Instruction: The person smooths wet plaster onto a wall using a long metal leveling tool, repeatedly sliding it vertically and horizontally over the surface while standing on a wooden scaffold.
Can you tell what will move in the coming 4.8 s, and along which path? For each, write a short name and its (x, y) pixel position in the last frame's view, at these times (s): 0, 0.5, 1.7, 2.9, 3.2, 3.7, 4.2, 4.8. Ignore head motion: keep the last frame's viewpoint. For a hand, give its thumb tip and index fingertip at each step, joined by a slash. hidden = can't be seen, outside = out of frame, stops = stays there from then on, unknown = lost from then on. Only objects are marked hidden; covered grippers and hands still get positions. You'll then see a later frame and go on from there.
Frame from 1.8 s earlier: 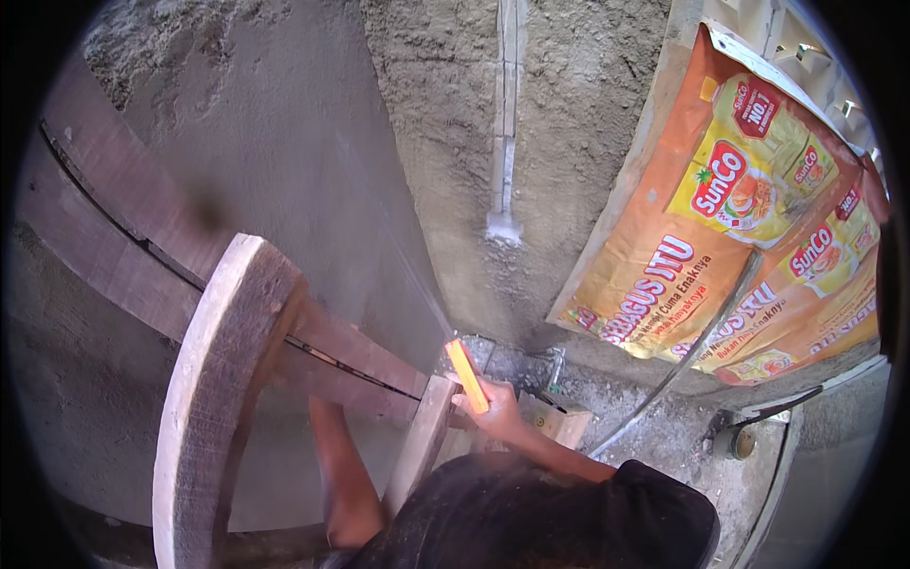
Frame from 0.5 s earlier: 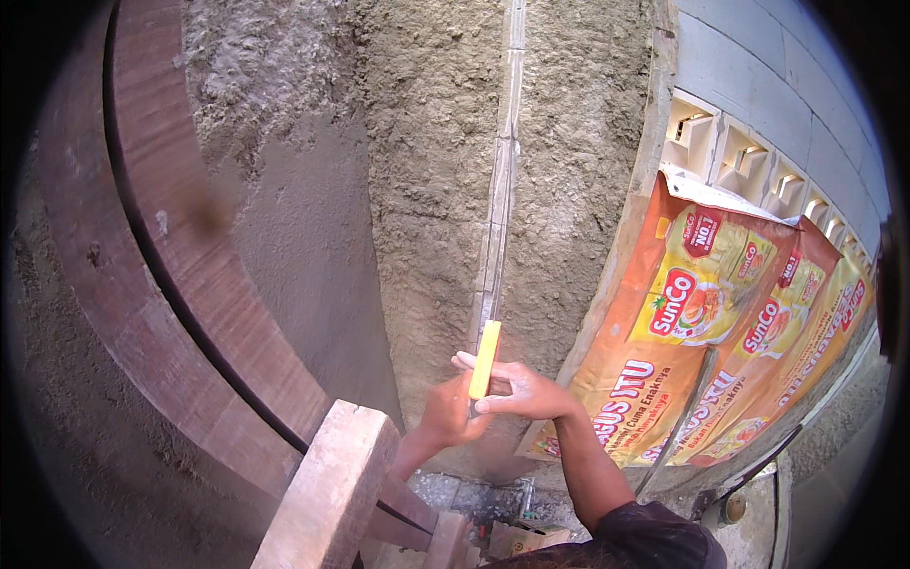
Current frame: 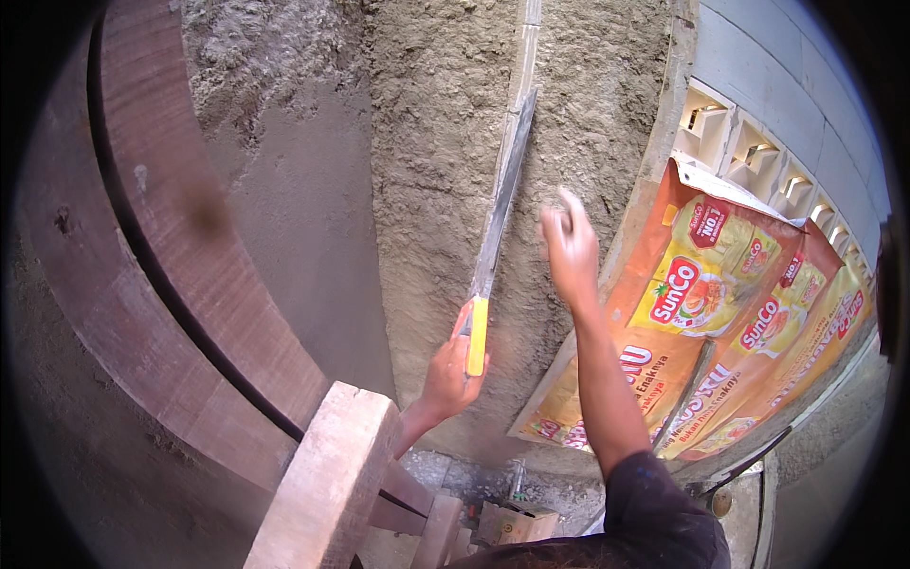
hand saw with orange and yellow handle: (495, 239) (510, 211) (511, 166) (495, 258) (508, 271) (502, 233) (512, 164) (509, 163)
left hand: (484, 356)/(472, 347) (510, 342)/(495, 335) (510, 280)/(502, 279) (490, 380)/(487, 372) (509, 392)/(507, 384) (496, 354)/(491, 346) (506, 287)/(501, 278) (501, 280)/(496, 273)
right hand: (543, 212)/(558, 198) (517, 107)/(520, 116) (519, 65)/(520, 70) (505, 183)/(506, 183) (511, 187)/(513, 187) (515, 136)/(517, 133) (518, 67)/(517, 71) (518, 64)/(519, 67)

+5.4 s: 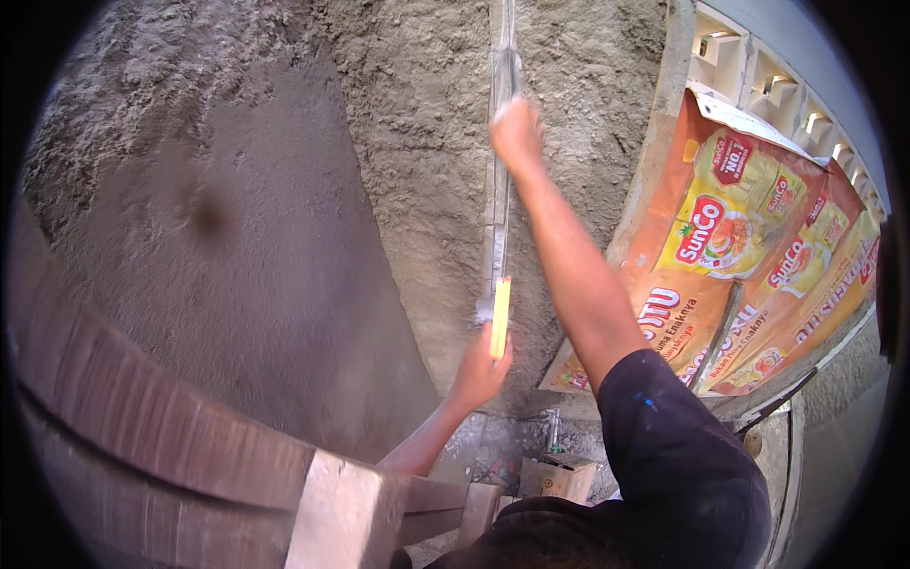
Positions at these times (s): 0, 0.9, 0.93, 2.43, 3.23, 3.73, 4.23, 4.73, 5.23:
hand saw with orange and yellow handle: (506, 220) (501, 105) (497, 107) (498, 104) (505, 244) (500, 159) (493, 190) (498, 218) (498, 149)
left hand: (508, 348)/(502, 335) (503, 236)/(497, 228) (500, 235)/(494, 228) (497, 236)/(489, 225) (508, 363)/(502, 346) (505, 289)/(498, 280) (504, 323)/(497, 306) (505, 339)/(498, 326) (512, 293)/(502, 275)
right hand: (503, 115)/(503, 116) outside outside outside (503, 130)/(504, 128) (495, 46)/(493, 47) (494, 70)/(493, 73) (496, 110)/(496, 111) (488, 33)/(486, 38)

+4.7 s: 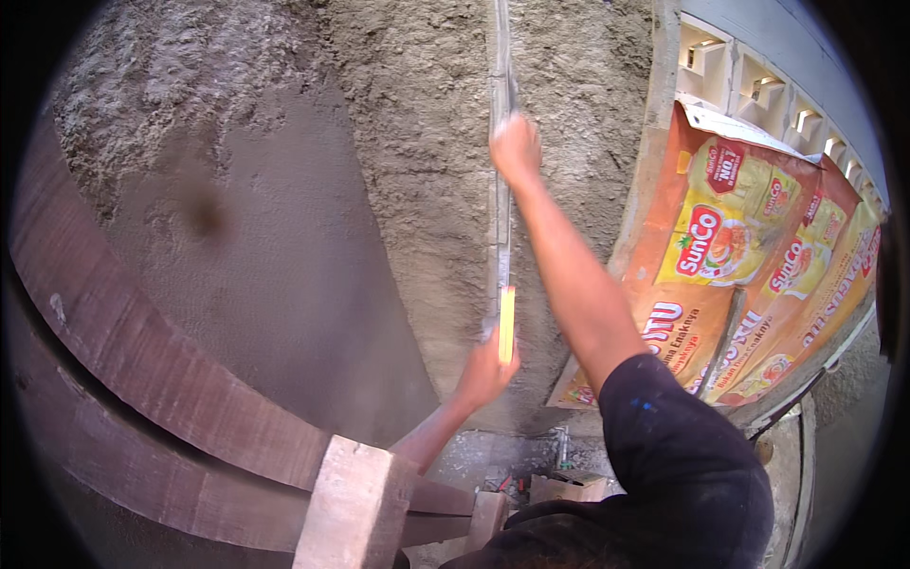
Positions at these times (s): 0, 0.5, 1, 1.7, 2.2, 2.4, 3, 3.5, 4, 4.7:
hand saw with orange and yellow handle: (510, 235) (509, 168) (507, 151) (530, 146) (523, 288) (507, 254) (511, 253) (507, 118) (504, 304) (503, 248)
left hand: (517, 351)/(510, 338) (523, 306)/(514, 289) (512, 278)/(504, 269) (539, 285)/(526, 265) (526, 397)/(517, 382) (515, 369)/(506, 354) (518, 368)/(510, 356) (519, 264)/(505, 248) (504, 412)/(497, 385) (508, 365)/(496, 348)
right hand: (507, 131)/(508, 132) (498, 58)/(496, 62) (494, 49)/(492, 52) (511, 38)/(511, 43) (520, 199)/(521, 200) (501, 145)/(503, 148) (502, 155)/(503, 154) (498, 12)/(497, 14) (500, 210)/(501, 212) (500, 145)/(501, 145)

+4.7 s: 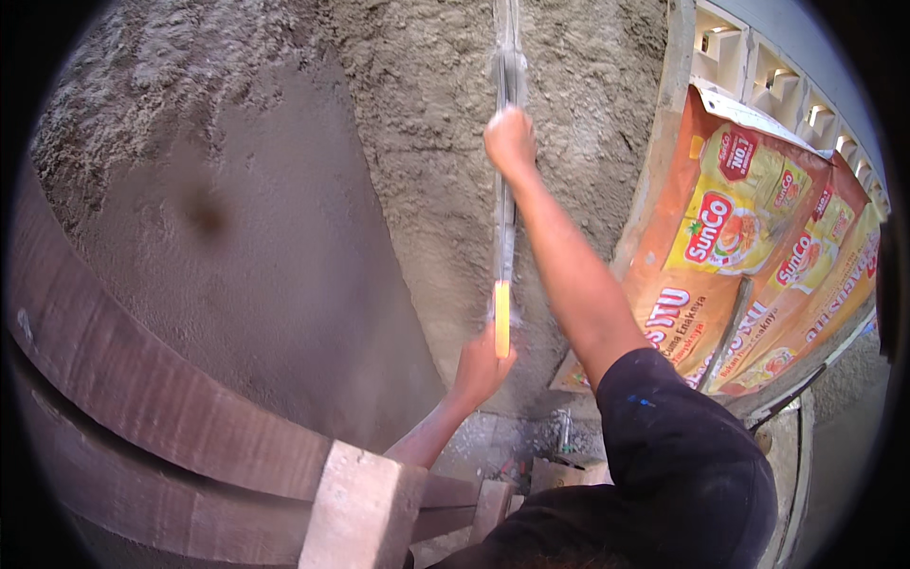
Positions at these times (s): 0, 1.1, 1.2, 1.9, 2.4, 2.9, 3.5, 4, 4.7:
hand saw with orange and yellow handle: (503, 228) (486, 279) (494, 214) (516, 171) (513, 101) (523, 281) (517, 127) (508, 139) (533, 251)
left hand: (510, 349)/(497, 332) (500, 382)/(492, 365) (506, 340)/(497, 323) (528, 310)/(515, 290) (525, 243)/(508, 228) (526, 391)/(516, 368) (531, 274)/(511, 261) (527, 293)/(511, 274) (532, 367)/(520, 345)
right hand: (499, 121)/(499, 122) (490, 173)/(491, 173) (494, 106)/(494, 111) (509, 58)/(513, 63) outside (516, 188)/(519, 187) (504, 21)/(507, 20) (506, 16)/(507, 19) (524, 136)/(526, 138)

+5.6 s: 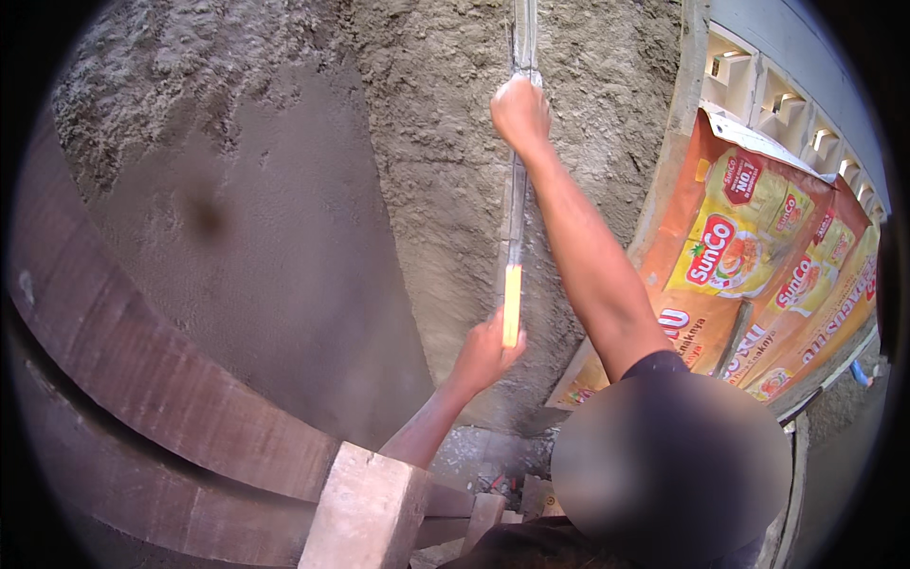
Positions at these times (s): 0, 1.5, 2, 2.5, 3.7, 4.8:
hand saw with orange and yellow handle: (513, 211) (681, 387) (717, 468) (720, 497) (597, 478) (572, 450)
right hand: (511, 108)/(512, 111) (747, 339)/(738, 304) (802, 418)/(789, 382) (853, 401)/(842, 359) (616, 442)/(594, 416) (596, 359)/(558, 361)

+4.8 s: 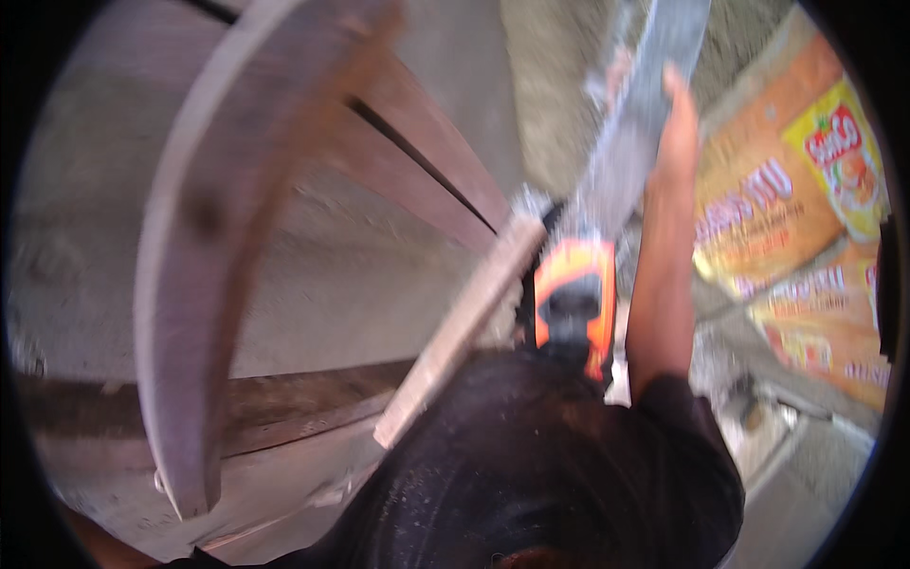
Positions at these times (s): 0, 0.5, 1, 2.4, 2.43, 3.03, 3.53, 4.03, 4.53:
hand saw with orange and yellow handle: (623, 164) outside hidden hidden hidden hidden hidden hidden hidden

